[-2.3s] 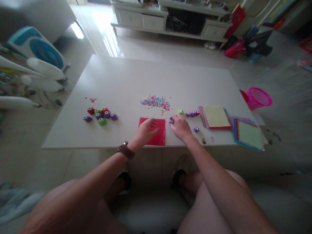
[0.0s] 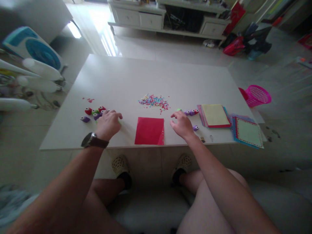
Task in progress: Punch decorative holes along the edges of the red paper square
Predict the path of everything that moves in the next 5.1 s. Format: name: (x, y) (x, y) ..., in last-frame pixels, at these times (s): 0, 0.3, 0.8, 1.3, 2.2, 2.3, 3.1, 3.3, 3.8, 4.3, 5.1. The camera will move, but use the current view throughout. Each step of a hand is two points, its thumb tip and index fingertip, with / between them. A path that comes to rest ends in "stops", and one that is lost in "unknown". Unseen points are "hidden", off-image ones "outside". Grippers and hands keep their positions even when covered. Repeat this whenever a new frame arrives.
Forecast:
red paper square: (150, 131) (150, 132) (146, 139) (145, 141) stops
red craft punch: hidden (184, 132) (176, 130) (173, 127) (164, 131) stops
left hand: (118, 123)/(123, 120) (147, 131)/(151, 127) (150, 134)/(152, 128) (149, 134)/(149, 127) (149, 136)/(151, 127) stops
right hand: (173, 120)/(171, 119) (182, 126)/(183, 126) (176, 129)/(173, 126) (171, 129)/(170, 128) (166, 133)/(161, 130) (164, 134)/(161, 131) (164, 133)/(160, 129) (164, 133)/(160, 129) (164, 133)/(160, 129) (164, 133)/(160, 130) (164, 134)/(160, 133)

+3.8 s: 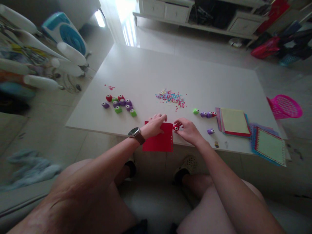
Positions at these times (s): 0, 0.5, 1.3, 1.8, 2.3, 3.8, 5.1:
left hand: (161, 131)/(166, 122) (162, 131)/(166, 122) (162, 131)/(166, 124) (162, 131)/(165, 128) (163, 130)/(168, 126) (176, 132)/(172, 123) (164, 133)/(171, 121)

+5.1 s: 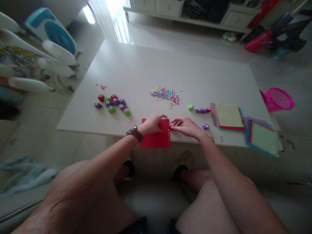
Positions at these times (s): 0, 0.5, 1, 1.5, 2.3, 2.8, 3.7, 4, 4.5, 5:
red craft punch: (173, 127) (182, 122) hidden hidden hidden (180, 116) (139, 109) (138, 110) (137, 111) (126, 107)
left hand: (160, 131)/(166, 118) (160, 131)/(166, 119) (160, 131)/(166, 119) (160, 131)/(166, 119) (160, 132)/(166, 120) (166, 122)/(169, 115) (138, 110)/(140, 104) (139, 111)/(143, 109) (139, 112)/(139, 110) (162, 130)/(168, 126)
right hand: (171, 128)/(170, 125) (182, 123)/(180, 122) (180, 126)/(174, 122) (180, 122)/(174, 117) (178, 120)/(176, 114) (180, 121)/(175, 115) (172, 122)/(169, 119) (171, 123)/(168, 122) (185, 116)/(184, 112) (192, 117)/(191, 113)

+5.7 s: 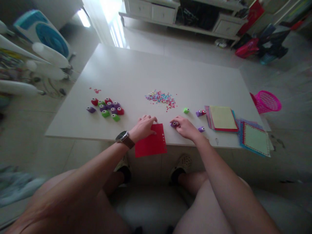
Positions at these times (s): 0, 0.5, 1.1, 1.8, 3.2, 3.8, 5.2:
purple craft punch: (174, 124) (172, 126) (169, 127) (167, 130) stops
left hand: (154, 132)/(157, 124) (155, 128)/(158, 127) (154, 126)/(159, 123) (154, 127)/(159, 125) (157, 132)/(156, 130) (159, 131)/(157, 130) (166, 129)/(159, 128)
right hand: (178, 126)/(169, 125) (175, 127)/(169, 126) (169, 129)/(169, 128) (168, 133)/(168, 132) (168, 133)/(166, 132) (164, 130)/(164, 131) (164, 130)/(164, 129)

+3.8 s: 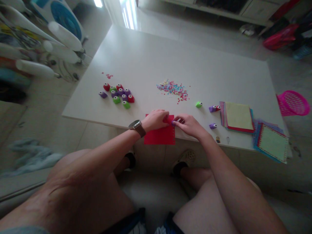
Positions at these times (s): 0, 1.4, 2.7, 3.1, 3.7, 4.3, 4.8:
purple craft punch: (174, 123) (175, 122) (186, 119) (187, 118) (177, 115) (144, 104) hidden
left hand: (167, 123)/(166, 122) (175, 121)/(167, 120) (166, 124)/(167, 120) (166, 124)/(167, 121) (181, 119)/(176, 115) (145, 106)/(146, 103) (144, 105)/(146, 103)
right hand: (173, 123)/(173, 124) (173, 123)/(173, 122) (185, 121)/(179, 112) (186, 121)/(182, 114) (178, 120)/(174, 113) (175, 120)/(172, 115) (176, 120)/(172, 118)

